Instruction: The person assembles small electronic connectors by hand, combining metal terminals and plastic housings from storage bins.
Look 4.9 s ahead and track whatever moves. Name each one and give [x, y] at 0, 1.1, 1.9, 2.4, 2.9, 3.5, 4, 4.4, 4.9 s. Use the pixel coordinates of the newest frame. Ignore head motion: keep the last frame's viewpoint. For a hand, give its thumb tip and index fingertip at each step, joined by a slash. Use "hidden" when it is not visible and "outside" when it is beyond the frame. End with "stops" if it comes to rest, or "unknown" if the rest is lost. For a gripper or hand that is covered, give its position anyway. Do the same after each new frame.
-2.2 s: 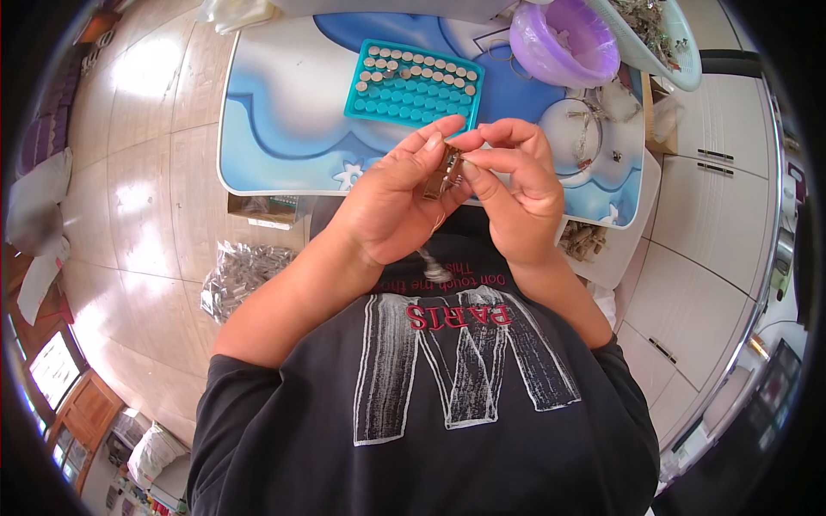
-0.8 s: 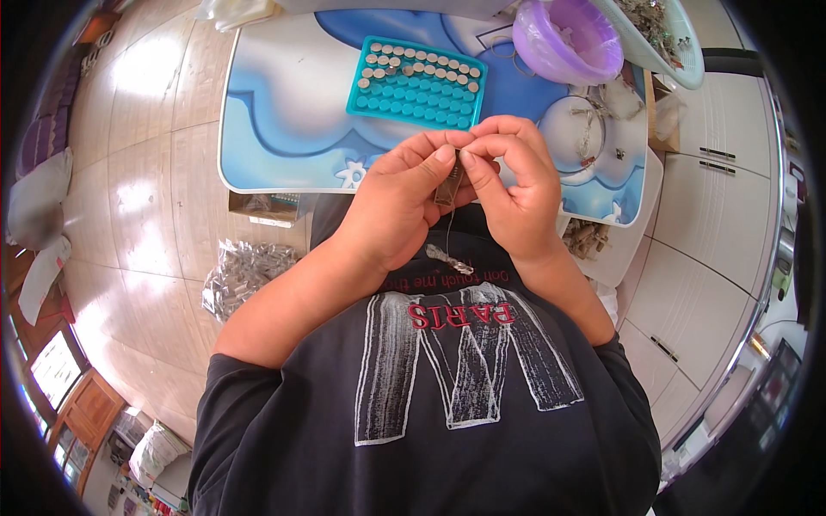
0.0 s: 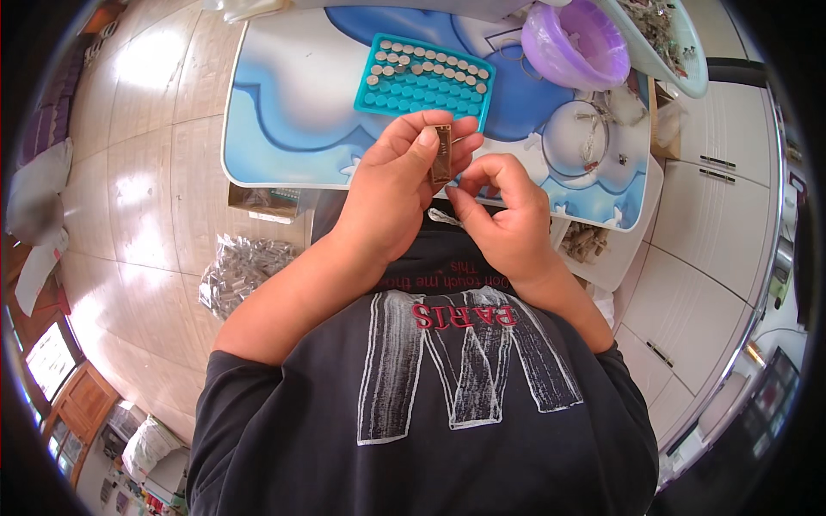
brown plastic housing base: [441, 154] [434, 151] [373, 142] [362, 127] [364, 126] [366, 126] [367, 126] [366, 128] [358, 131]
metal terminal with bundled wire: [443, 144] [436, 143] [375, 132] [362, 116] [365, 115] [367, 115] [368, 115] [365, 116] [382, 126]
silver button cell: hidden hidden [374, 70] [364, 107] [368, 115] [369, 117] [371, 116] [369, 120] hidden
silver button cell: hidden hidden hidden hidden [385, 73] [369, 111] [370, 110] hidden hidden
silver button cell: hidden hidden hidden hidden hidden hidden [391, 81] [365, 107] hidden
left hand: [428, 126]/[450, 119] [421, 127]/[440, 120] [361, 124]/[383, 115] [349, 114]/[367, 102] [353, 111]/[370, 98] [355, 113]/[373, 100] [355, 111]/[374, 99] [357, 113]/[374, 101] [353, 111]/[369, 105]
right hand: [454, 192]/[471, 179] [437, 194]/[436, 174] [396, 85]/[391, 71] [377, 110]/[384, 98] [396, 74]/[393, 65] [385, 108]/[382, 93] [398, 85]/[403, 75] [377, 111]/[381, 100] [373, 120]/[365, 108]

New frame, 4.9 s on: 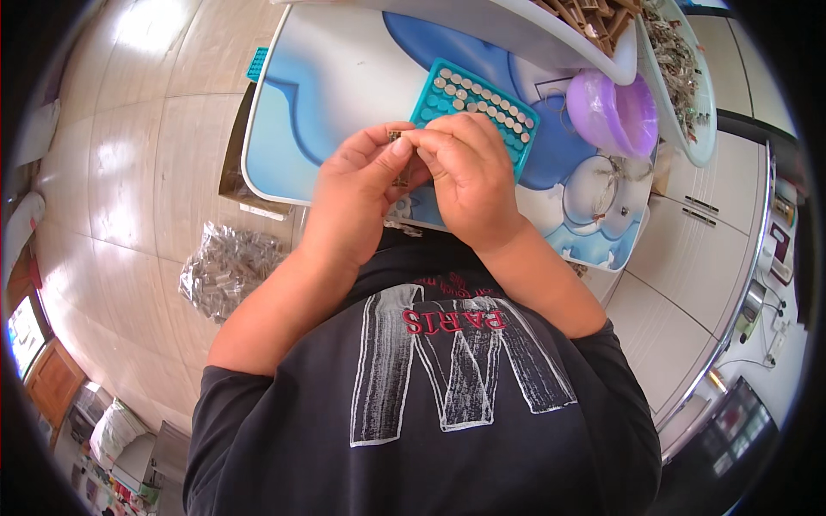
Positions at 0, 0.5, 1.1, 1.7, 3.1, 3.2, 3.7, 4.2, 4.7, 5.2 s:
brown plastic housing base: [401, 159] [439, 192] [474, 210] [481, 219] [462, 210] [465, 211] [457, 207] [460, 204] [464, 202] [467, 204]
metal terminal with bundled wire: [428, 160] [446, 176] [482, 196] [489, 207] [466, 199] [469, 201] [461, 194] [464, 193] stops
rounded brown plastic cover: hidden hidden hidden hidden hidden hidden hidden hidden [595, 71] [584, 143]
small translucent plastic tab: hidden hidden [545, 182] [551, 209] hidden hidden hidden hidden hidden [528, 193]
left hand: [402, 139]/[413, 131] [445, 166]/[454, 161] [481, 188]/[491, 182] [490, 196]/[499, 191] [454, 180]/[478, 181] [455, 181]/[480, 181] [445, 176]/[471, 176] unknown
right hand: [420, 152]/[417, 140] [517, 215]/[555, 180] [519, 219]/[555, 180] [562, 212]/[562, 200] [581, 16]/[604, 6] outside outside unknown

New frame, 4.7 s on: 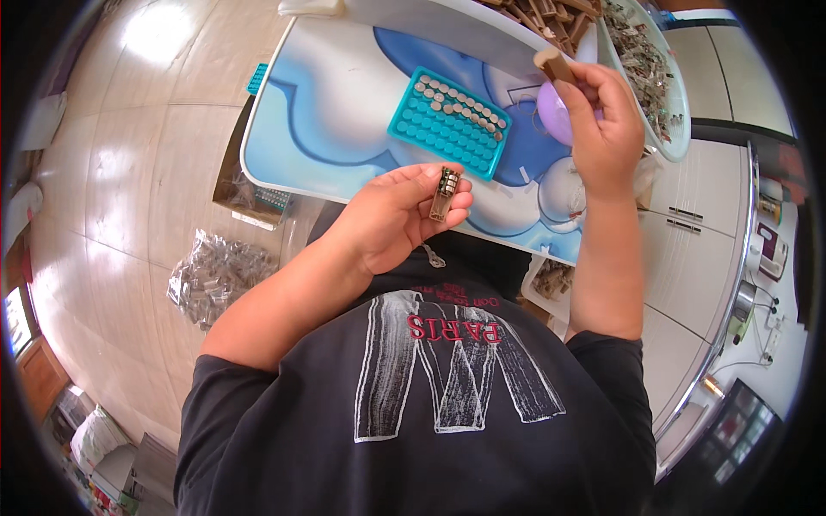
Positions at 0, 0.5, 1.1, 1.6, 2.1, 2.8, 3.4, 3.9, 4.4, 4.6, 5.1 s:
brown plastic housing base: [443, 195] [446, 198] [460, 216] [461, 214] [472, 208] [495, 224] [470, 224] [465, 215] [460, 212] stops
metal terminal with bundled wire: [447, 184] [449, 188] [465, 204] hidden hidden hidden hidden hidden hidden hidden hidden
rounded brown plastic cover: [558, 68] [556, 141] [481, 205] [470, 216] [479, 204] [497, 221] [473, 226] [468, 217] [462, 213] stops
small translucent plastic tab: hidden hidden hidden hidden hidden hidden [530, 188] [523, 185] [516, 182] [518, 182] [488, 206]
left hand: [431, 165]/[458, 171] [436, 170]/[459, 176] [458, 185]/[477, 194] [460, 183]/[482, 189] [476, 196]/[486, 186] [483, 237]/[478, 219] [474, 200]/[486, 209] [464, 186]/[485, 193] [458, 185]/[479, 189] stops
right hand: [558, 82]/[569, 71] [550, 153]/[563, 137] [477, 222]/[490, 187] [468, 242]/[501, 178] [468, 234]/[505, 170] [518, 223]/[512, 204] [500, 224]/[538, 189] [545, 219]/[542, 202] [496, 221]/[523, 188] [505, 225]/[528, 187] [500, 216]/[507, 203]

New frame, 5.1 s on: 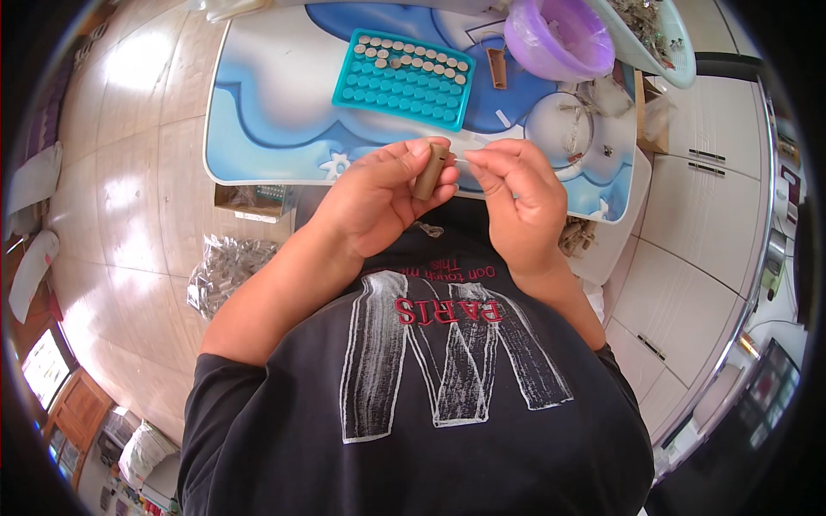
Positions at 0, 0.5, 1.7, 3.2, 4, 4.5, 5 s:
brown plastic housing base: hidden hidden hidden hidden [389, 126] [395, 130] [448, 165]
metal terminal with bundled wire: [607, 151] [607, 151] [607, 151] [607, 151] [609, 143] [673, 154] [505, 166]
right hand: [475, 169]/[478, 151] [464, 177]/[464, 161] [462, 171]/[467, 163] [621, 177]/[629, 172] [608, 149]/[616, 145] [662, 161]/[673, 163] [518, 189]/[532, 165]

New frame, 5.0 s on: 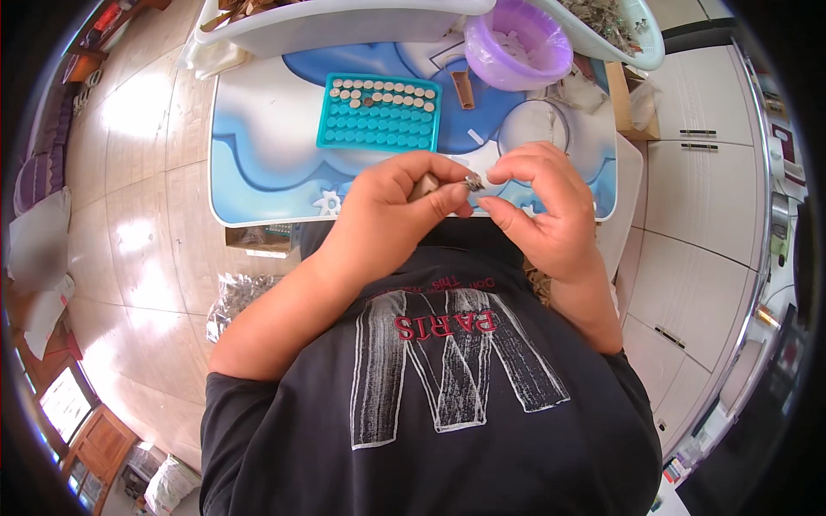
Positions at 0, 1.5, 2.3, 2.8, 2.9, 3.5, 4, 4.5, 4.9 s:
brown plastic housing base: [425, 188] [407, 197] [427, 194] [422, 197] [417, 187] [410, 174] [408, 174] [406, 171] [402, 170]
metal terminal with bundled wire: [474, 182] [443, 186] [431, 182] [426, 183] [419, 176] [408, 163] [406, 164] stops
left hand: [464, 191]/[466, 172] [406, 158]/[431, 168] [424, 168]/[441, 160] [417, 168]/[445, 168] [408, 162]/[436, 160] [395, 149]/[414, 142] [390, 151]/[412, 144] stops
right hand: [492, 201]/[499, 178] [457, 182]/[467, 177] [443, 176]/[460, 176] [435, 193]/[452, 175] [432, 199]/[452, 180] [428, 209]/[438, 196] [425, 204]/[418, 191] [421, 208]/[415, 191] [413, 219]/[407, 195]

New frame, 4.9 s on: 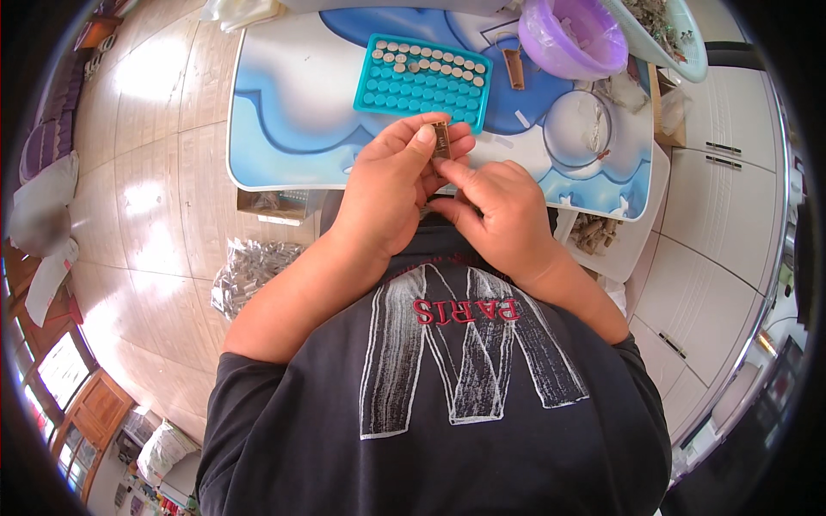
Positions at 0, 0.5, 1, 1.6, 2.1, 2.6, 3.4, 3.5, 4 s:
brown plastic housing base: [440, 146] [438, 163] [432, 165] [417, 135] stops
metal terminal with bundled wire: [441, 138] [440, 150] [437, 154] [419, 124] stops
silver button cell: hidden hidden [475, 81] [462, 87] [413, 117] stops
silver button cell: hidden hidden [465, 76] [465, 76] [465, 76] [449, 75] [420, 116] [420, 115] hidden
silver button cell: hidden hidden hidden hidden hidden hidden [463, 70] [461, 72] [423, 112]
left hand: [426, 125]/[447, 120] [424, 135]/[447, 131] [429, 142]/[447, 135] [405, 111]/[428, 108] stops
right hand: [449, 199]/[444, 172] [454, 183]/[448, 165] [465, 133]/[468, 123] [472, 100]/[480, 94] [430, 132]/[436, 122] [459, 81]/[464, 73] [468, 80]/[470, 67] [468, 79]/[471, 67] [431, 116]/[440, 108]

